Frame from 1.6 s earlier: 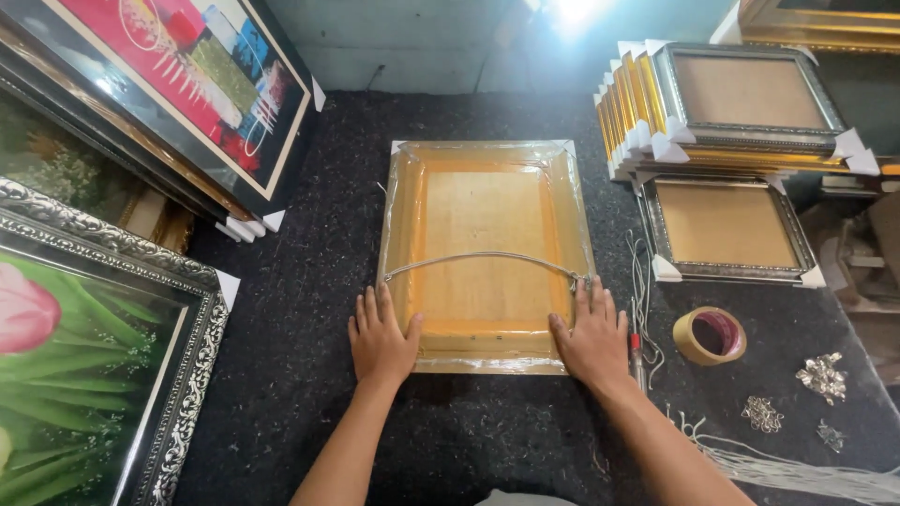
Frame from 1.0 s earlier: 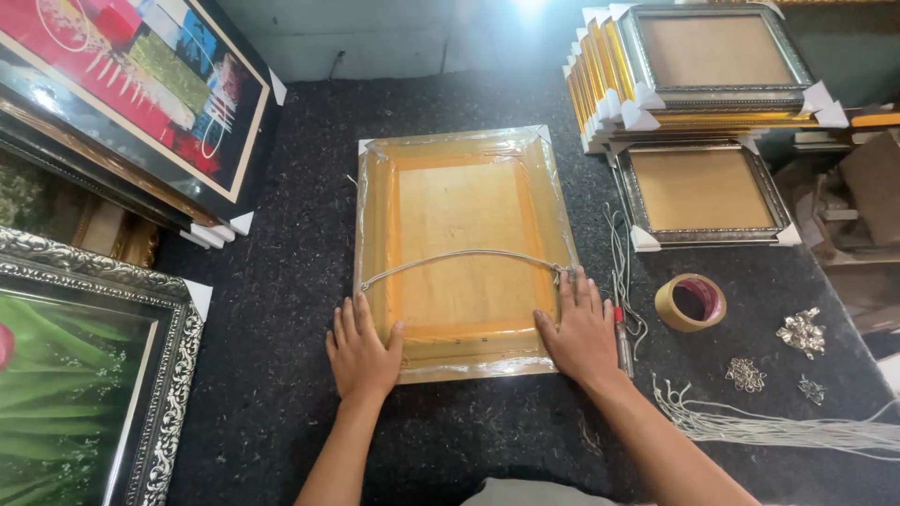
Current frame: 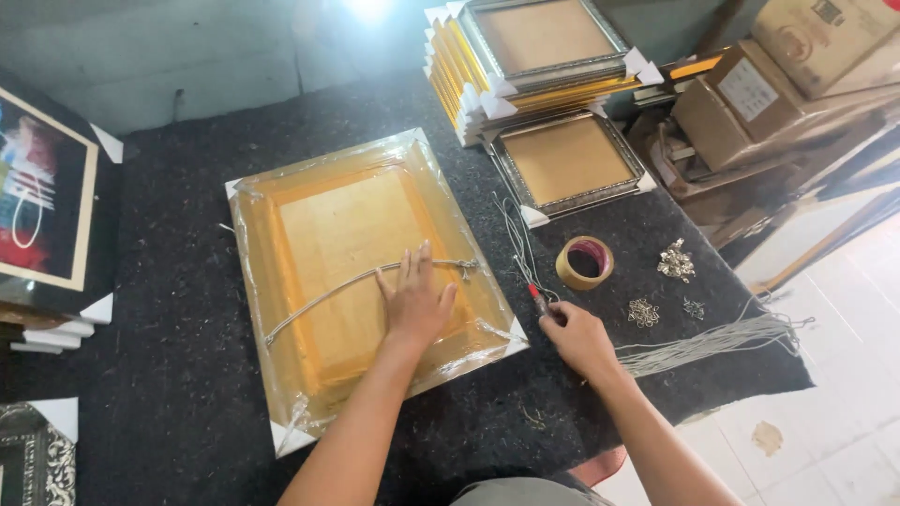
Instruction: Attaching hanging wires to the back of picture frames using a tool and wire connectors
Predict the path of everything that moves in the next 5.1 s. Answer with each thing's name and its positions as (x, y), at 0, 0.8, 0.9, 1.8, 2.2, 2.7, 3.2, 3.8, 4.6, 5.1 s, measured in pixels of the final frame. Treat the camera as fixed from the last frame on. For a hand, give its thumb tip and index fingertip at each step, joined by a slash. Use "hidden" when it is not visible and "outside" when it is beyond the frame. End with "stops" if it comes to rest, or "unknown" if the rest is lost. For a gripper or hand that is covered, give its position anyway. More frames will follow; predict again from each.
screwdriver with red and clear handle: (539, 299) (524, 273) (522, 272) (511, 263) (503, 263) (503, 269) (502, 270) (504, 264) (503, 262) (480, 225)
gray hanging cord: (373, 273) (395, 323) stops
left hand: (453, 288)/(428, 247) (452, 310)/(441, 313) (451, 308)/(441, 313) stops
right hand: (543, 316)/(549, 307) (548, 280)/(539, 273) (547, 279)/(537, 271) (539, 268)/(532, 255) (538, 265)/(525, 251) (539, 284)/(517, 271) (530, 280)/(524, 266) (537, 251)/(536, 259) (544, 263)/(535, 252) (485, 218)/(491, 190)

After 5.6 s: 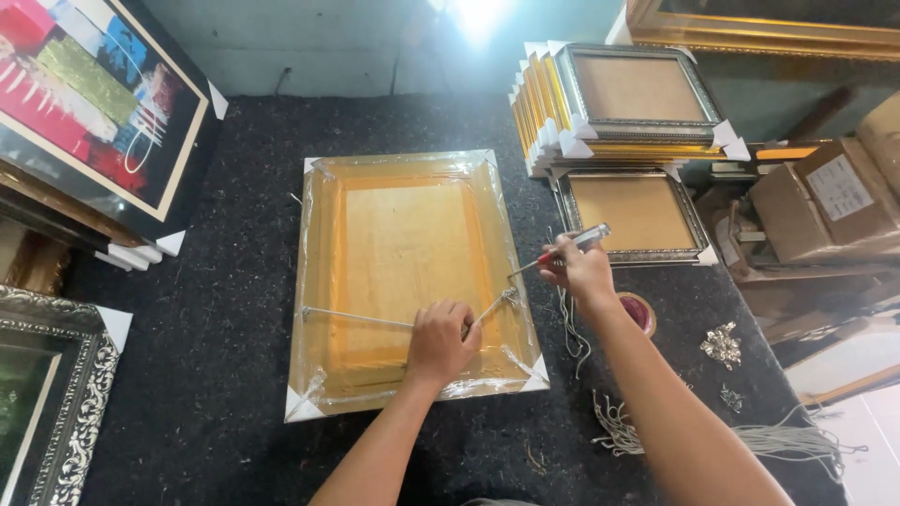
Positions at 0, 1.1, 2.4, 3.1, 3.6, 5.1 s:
screwdriver with red and clear handle: (554, 254) (545, 264) stops
right hand: (563, 238)/(567, 238) (539, 250)/(542, 251) (532, 235)/(557, 241) (536, 262)/(532, 257) (538, 240)/(556, 248) (537, 248)/(557, 247)

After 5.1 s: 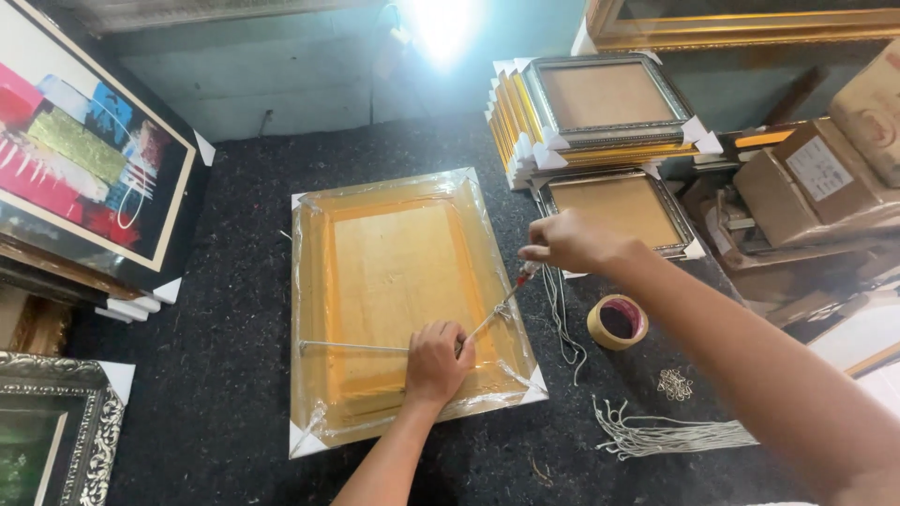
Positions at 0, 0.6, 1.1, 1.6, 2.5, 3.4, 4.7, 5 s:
right hand: (519, 259)/(539, 255) (526, 275)/(522, 276) (512, 241)/(538, 264) (531, 284)/(525, 276) (525, 286)/(514, 288) (530, 275)/(527, 264) (525, 256)/(558, 262) (524, 260)/(521, 252)

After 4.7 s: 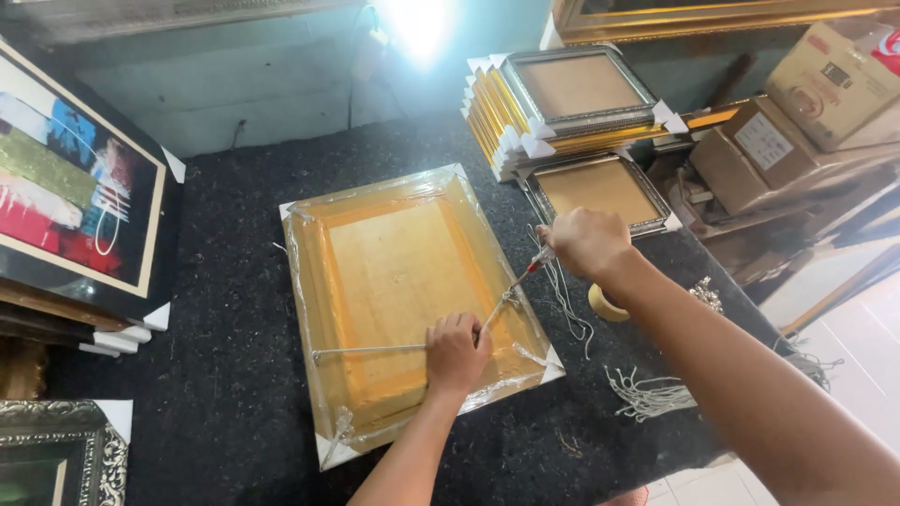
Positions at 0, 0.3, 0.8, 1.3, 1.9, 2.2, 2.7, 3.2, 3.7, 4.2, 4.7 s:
left hand: (486, 333)/(477, 336) (493, 331)/(482, 335) (505, 333)/(483, 333) (505, 333)/(483, 334) (501, 329)/(481, 337) (499, 330)/(480, 339) (500, 331)/(482, 339) (498, 332)/(481, 339) (497, 330)/(479, 338) (495, 331)/(479, 338) (487, 331)/(478, 335)
right hand: (538, 240)/(567, 244) (536, 245)/(531, 238) (533, 248)/(514, 216) (541, 240)/(544, 241) (526, 264)/(510, 212) (518, 235)/(522, 229) (544, 240)/(517, 243) (524, 255)/(516, 228) (521, 269)/(506, 215) (536, 246)/(534, 256) (520, 241)/(526, 236)

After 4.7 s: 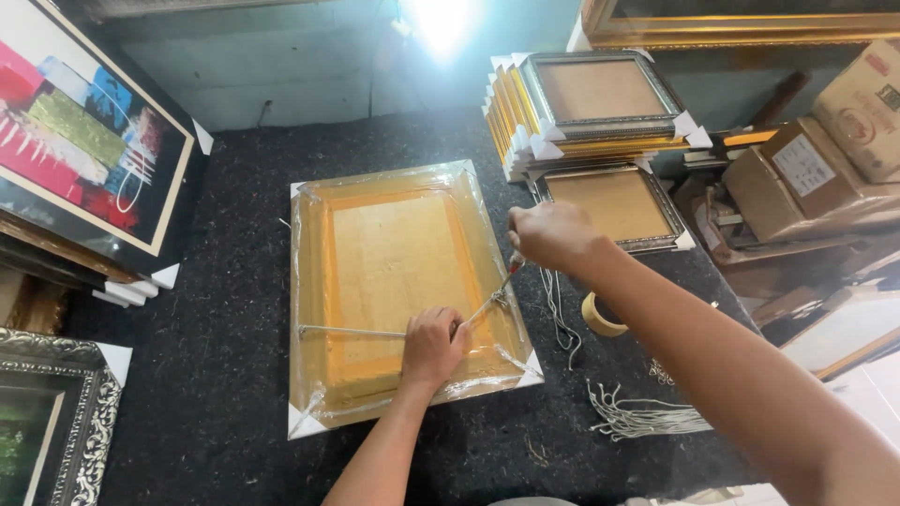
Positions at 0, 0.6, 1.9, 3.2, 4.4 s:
right hand: (508, 240)/(517, 235) (512, 234)/(539, 234) (530, 251)/(530, 253) (532, 231)/(538, 233) (543, 247)/(532, 249)

